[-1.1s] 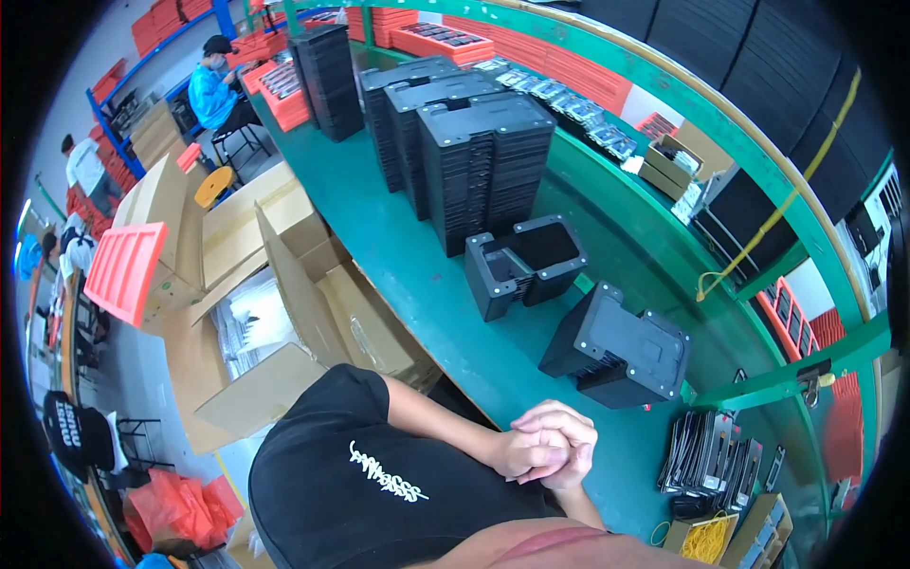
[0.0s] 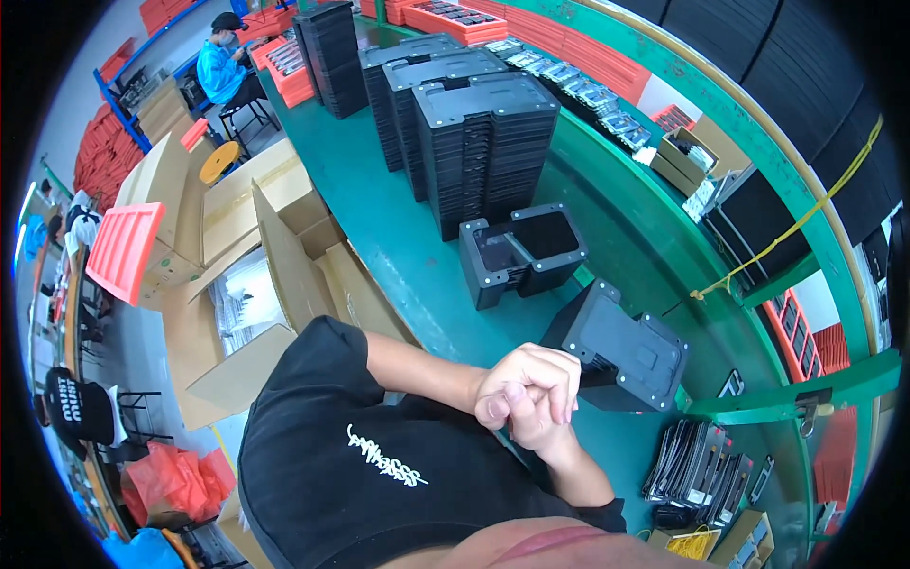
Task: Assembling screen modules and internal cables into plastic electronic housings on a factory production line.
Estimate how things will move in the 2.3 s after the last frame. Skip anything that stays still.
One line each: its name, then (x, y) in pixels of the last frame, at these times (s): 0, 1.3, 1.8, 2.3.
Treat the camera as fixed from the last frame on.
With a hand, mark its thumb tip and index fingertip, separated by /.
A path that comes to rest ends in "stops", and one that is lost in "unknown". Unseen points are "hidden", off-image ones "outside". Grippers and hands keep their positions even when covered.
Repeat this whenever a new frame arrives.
left hand: (522, 413)/(554, 419) (527, 492)/(591, 484) (562, 515)/(573, 488) (553, 440)/(571, 434)
right hand: (495, 393)/(491, 390) (501, 459)/(519, 453) (451, 463)/(477, 450) (472, 461)/(512, 408)

